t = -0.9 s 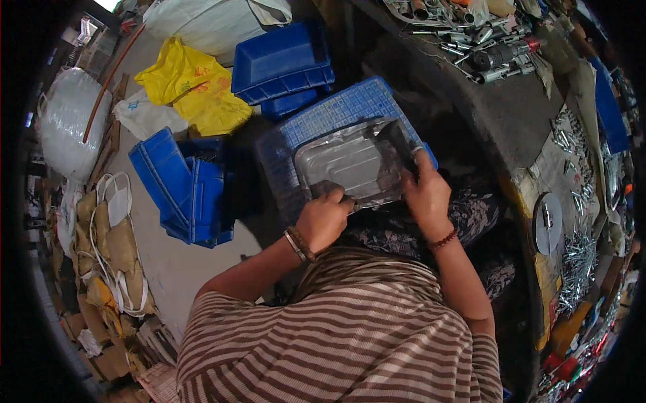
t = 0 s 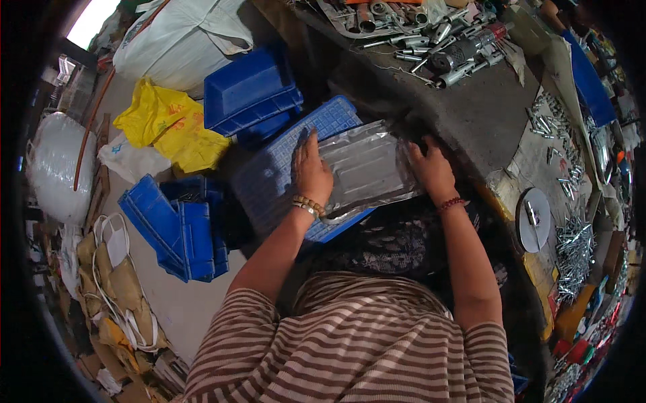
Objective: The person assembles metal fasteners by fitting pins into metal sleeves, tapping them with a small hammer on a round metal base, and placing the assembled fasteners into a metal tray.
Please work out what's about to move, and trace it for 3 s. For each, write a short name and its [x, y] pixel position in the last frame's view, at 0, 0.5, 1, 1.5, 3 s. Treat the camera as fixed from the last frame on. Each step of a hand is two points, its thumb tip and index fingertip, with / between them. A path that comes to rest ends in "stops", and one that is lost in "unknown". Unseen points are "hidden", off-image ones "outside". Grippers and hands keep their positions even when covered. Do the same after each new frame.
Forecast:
rectangular metal tray: [363, 169] [368, 172] [359, 172] [335, 185] [339, 176]
small hammer: [412, 135] [413, 136] [409, 131] [373, 145] [524, 271]
left hand: [319, 162]/[312, 131] [329, 163]/[324, 140] [309, 174]/[313, 146] [286, 194]/[286, 165] [348, 209]/[353, 191]
right hand: [411, 147]/[426, 137] [412, 149]/[422, 140] [409, 146]/[421, 141] [393, 180]/[387, 159] [515, 293]/[526, 287]

